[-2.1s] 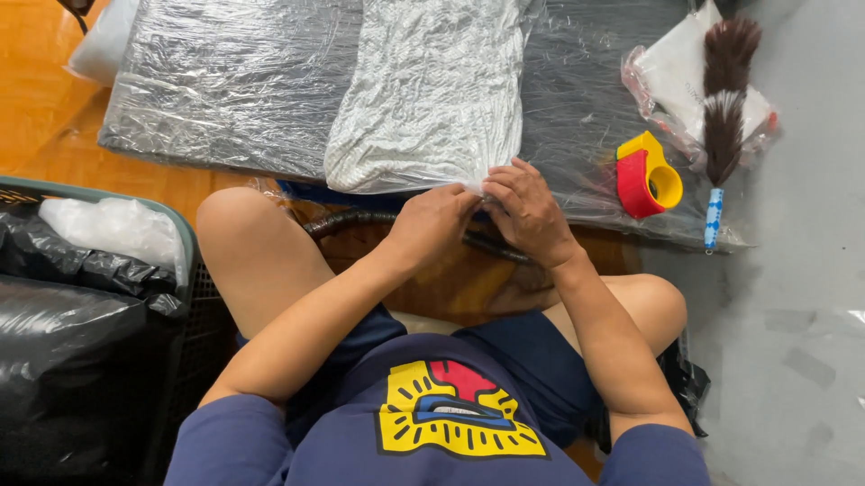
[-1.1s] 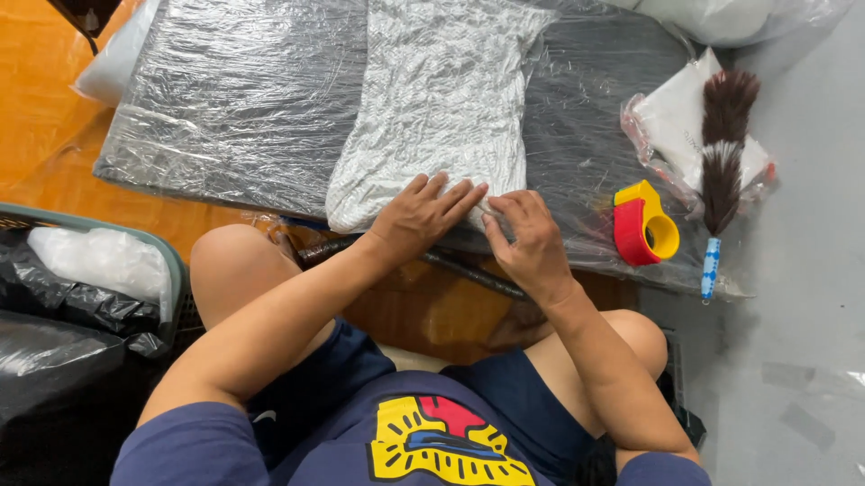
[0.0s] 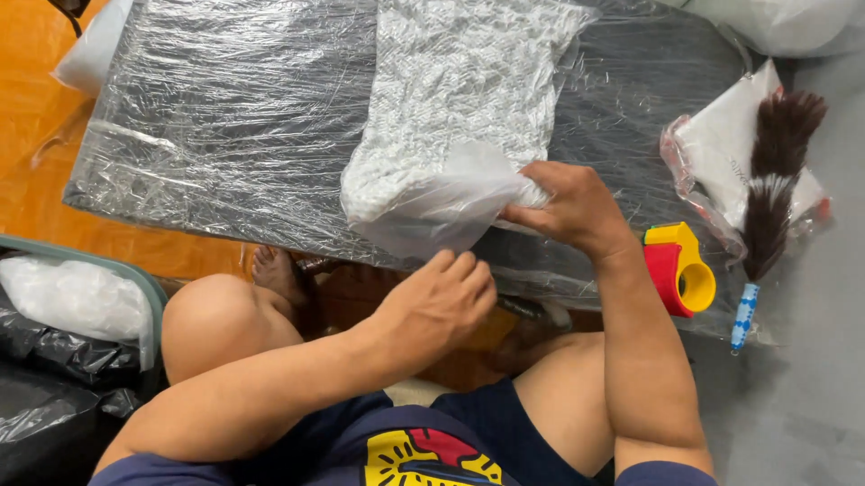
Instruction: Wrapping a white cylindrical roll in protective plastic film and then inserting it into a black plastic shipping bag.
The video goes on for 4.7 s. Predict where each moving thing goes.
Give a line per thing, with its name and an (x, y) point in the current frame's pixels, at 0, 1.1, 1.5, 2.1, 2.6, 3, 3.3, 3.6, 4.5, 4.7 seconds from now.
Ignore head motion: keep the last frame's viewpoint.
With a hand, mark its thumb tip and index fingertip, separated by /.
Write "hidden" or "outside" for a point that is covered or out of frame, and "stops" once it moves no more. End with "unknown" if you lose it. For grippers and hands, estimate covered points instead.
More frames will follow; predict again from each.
left hand: (487, 303)/(494, 277) (460, 233)/(437, 186) (460, 232)/(438, 185) (457, 232)/(436, 186) (453, 218)/(490, 168) (464, 233)/(489, 173) (463, 229)/(471, 182) (467, 222)/(478, 177) (452, 206)/(453, 130) (424, 205)/(442, 123)
right hand: (497, 215)/(524, 189) (485, 225)/(512, 204) (485, 223)/(514, 198) (484, 225)/(515, 194) (482, 227)/(512, 194) (482, 231)/(509, 190) (482, 226)/(514, 193) (469, 222)/(495, 175) (477, 215)/(495, 159) (476, 213)/(489, 158)

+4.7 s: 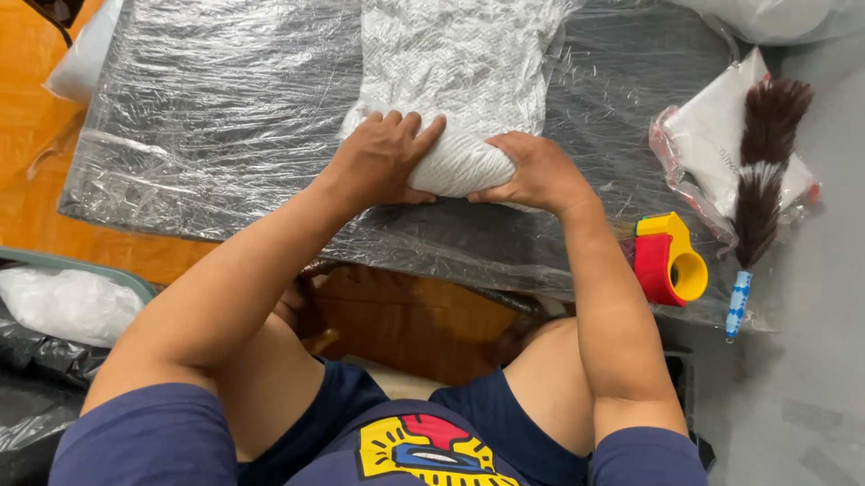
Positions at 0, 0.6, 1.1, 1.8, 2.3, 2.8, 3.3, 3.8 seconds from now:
white quilted pillow in clear plastic: (453, 119) (451, 112) (441, 184) (445, 182) (450, 172) (439, 148) (460, 122) (464, 106)
left hand: (422, 198)/(438, 118) (428, 180)/(424, 123) (424, 255)/(410, 200) (431, 210)/(405, 180) (460, 245)/(465, 157) (466, 205)/(457, 135) (478, 118)/(468, 47) (485, 58)/(462, 52)
right hand: (473, 204)/(484, 150) (474, 197)/(497, 122) (480, 273)/(494, 194) (501, 231)/(481, 190) (496, 213)/(482, 179) (462, 191)/(494, 124) (482, 95)/(502, 84) (476, 30)/(493, 53)

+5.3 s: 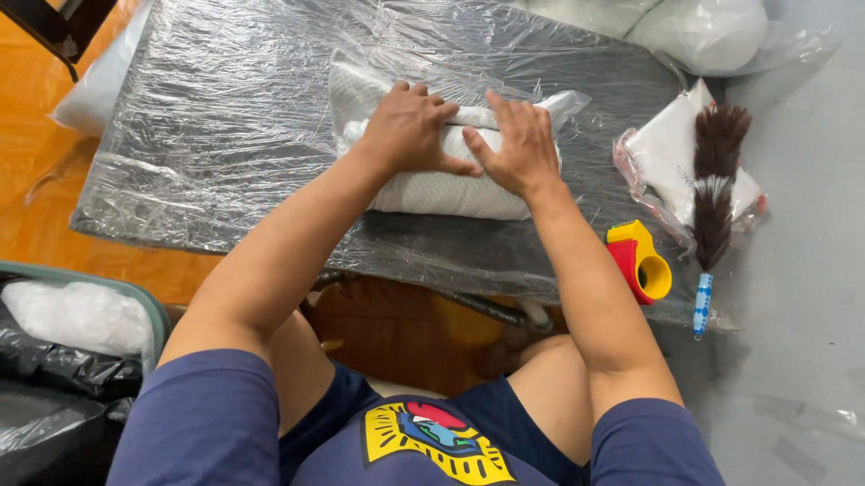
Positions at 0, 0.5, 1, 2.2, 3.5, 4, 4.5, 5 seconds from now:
white quilted pillow in clear plastic: (453, 159) (469, 185) (474, 173) (474, 179) (482, 184) stops
red and yellow tape dispenser: (638, 265) (638, 265) (638, 265) (638, 265) (638, 265) (638, 265) (643, 253) (731, 188)
left hand: (481, 177)/(444, 118) (475, 228)/(468, 159) (481, 230)/(473, 154) (465, 225)/(501, 185) (472, 204)/(509, 195) (475, 207)/(513, 200) (470, 211)/(508, 202) (457, 203)/(512, 198)
right hand: (466, 130)/(491, 99) (483, 248)/(499, 157) (488, 223)/(506, 168) (500, 217)/(515, 182) (511, 227)/(510, 198) (539, 240)/(557, 216) (629, 279)/(648, 280) (807, 175)/(764, 166)

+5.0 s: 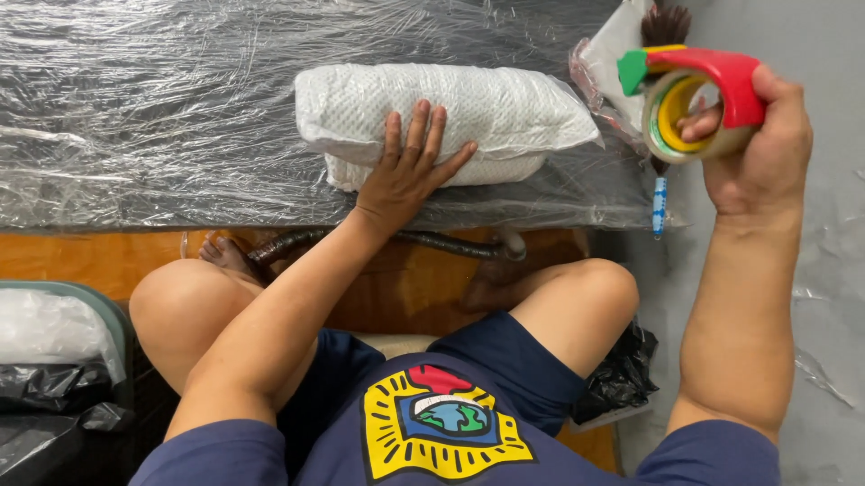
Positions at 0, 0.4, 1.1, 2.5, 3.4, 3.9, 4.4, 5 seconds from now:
red and yellow tape dispenser: (693, 101) (596, 35) (487, 60) (474, 98) (483, 237) (460, 256) (459, 246) (457, 247)
left hand: (415, 151)/(474, 138) (418, 149)/(475, 137) (424, 147)/(473, 133) (432, 133)/(445, 98) (428, 130)/(441, 93) (429, 130)/(441, 93) (432, 177)/(443, 112) (447, 187)/(447, 115)
right hand: (764, 79)/(722, 75) outside (527, 0)/(503, 15) (498, 77)/(475, 77) (500, 266)/(491, 239) (475, 281)/(461, 259) (473, 262)/(457, 246) (470, 243)/(452, 239)

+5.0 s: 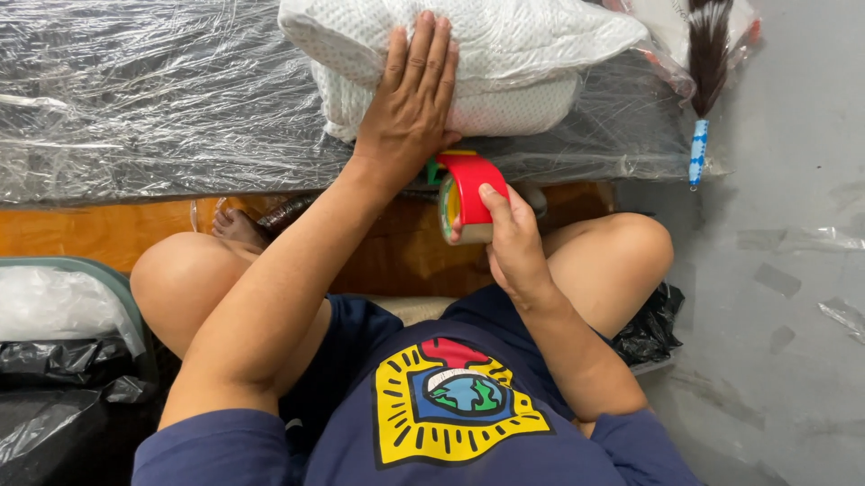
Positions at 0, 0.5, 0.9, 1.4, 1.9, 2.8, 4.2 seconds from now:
white quilted pillow in clear plastic: (453, 65) (450, 56) (438, 57) (440, 52) (436, 51) (438, 32) (459, 62)
red and yellow tape dispenser: (470, 196) (603, 179) (653, 97) (631, 102) stops
left hand: (459, 129)/(454, 39) (459, 131)/(447, 36) (449, 134)/(431, 39) (451, 134)/(431, 35) (459, 119)/(426, 24) (449, 126)/(420, 135) (430, 8)/(372, 27)
right hand: (484, 190)/(464, 187) (609, 192)/(602, 180) (630, 121)/(647, 118) (631, 116)/(666, 85) (440, 31)/outside (437, 13)/outside (473, 63)/(477, 50)

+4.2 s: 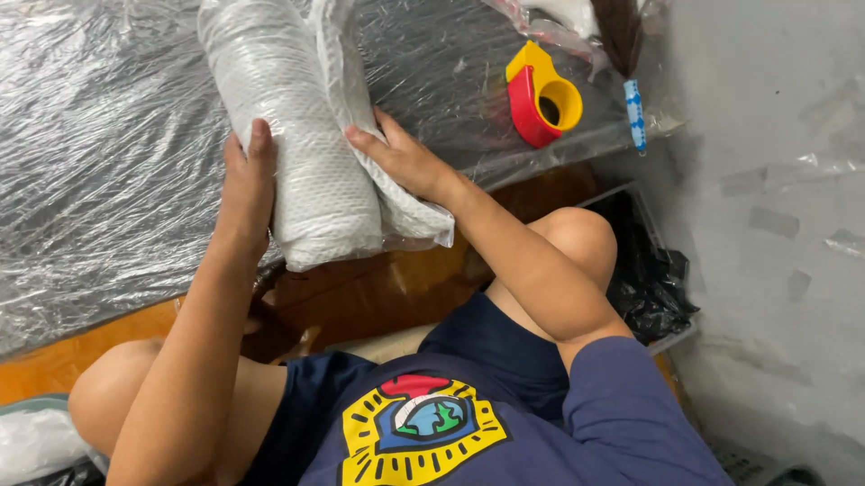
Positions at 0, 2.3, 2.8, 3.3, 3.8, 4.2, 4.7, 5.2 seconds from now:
white quilted pillow in clear plastic: (314, 135) (295, 149) (298, 166) stops
black plastic shipping bag: hidden (617, 250) (713, 194) outside outside outside outside outside
left hand: (261, 102)/(245, 120) (223, 94)/(235, 94) (297, 74)/(231, 35) (198, 70)/(153, 45) (256, 88)/(272, 96) (224, 83)/(230, 34) (202, 74)/(170, 15) (225, 75)/(215, 56)
right hand: (327, 131)/(353, 106) (647, 271)/(640, 277) (685, 197)/(697, 182) (270, 134)/(269, 122) (214, 92)/(200, 57) (279, 71)/(249, 68) (272, 53)/(256, 78) (236, 88)/(250, 113)

